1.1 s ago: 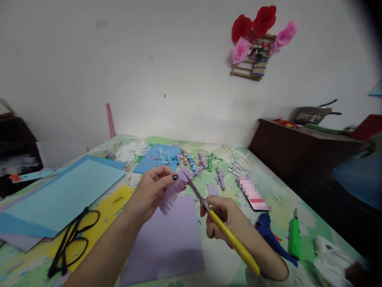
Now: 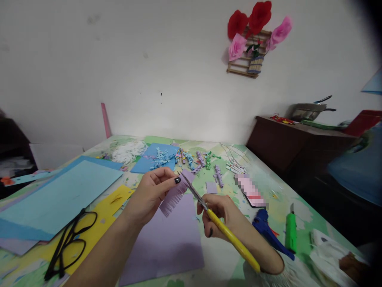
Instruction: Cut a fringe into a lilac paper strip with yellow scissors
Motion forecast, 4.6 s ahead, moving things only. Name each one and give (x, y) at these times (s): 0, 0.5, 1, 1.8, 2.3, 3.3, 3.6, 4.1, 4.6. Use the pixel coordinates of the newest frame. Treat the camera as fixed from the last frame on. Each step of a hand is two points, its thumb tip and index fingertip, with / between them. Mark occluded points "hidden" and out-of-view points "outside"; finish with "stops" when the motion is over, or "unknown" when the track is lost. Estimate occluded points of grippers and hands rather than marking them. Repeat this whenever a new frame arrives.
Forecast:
right hand: (195, 232)/(201, 219) (193, 235)/(201, 219) (193, 234)/(203, 219) (193, 235)/(202, 219) (194, 234)/(202, 219) (195, 233)/(208, 222) stops

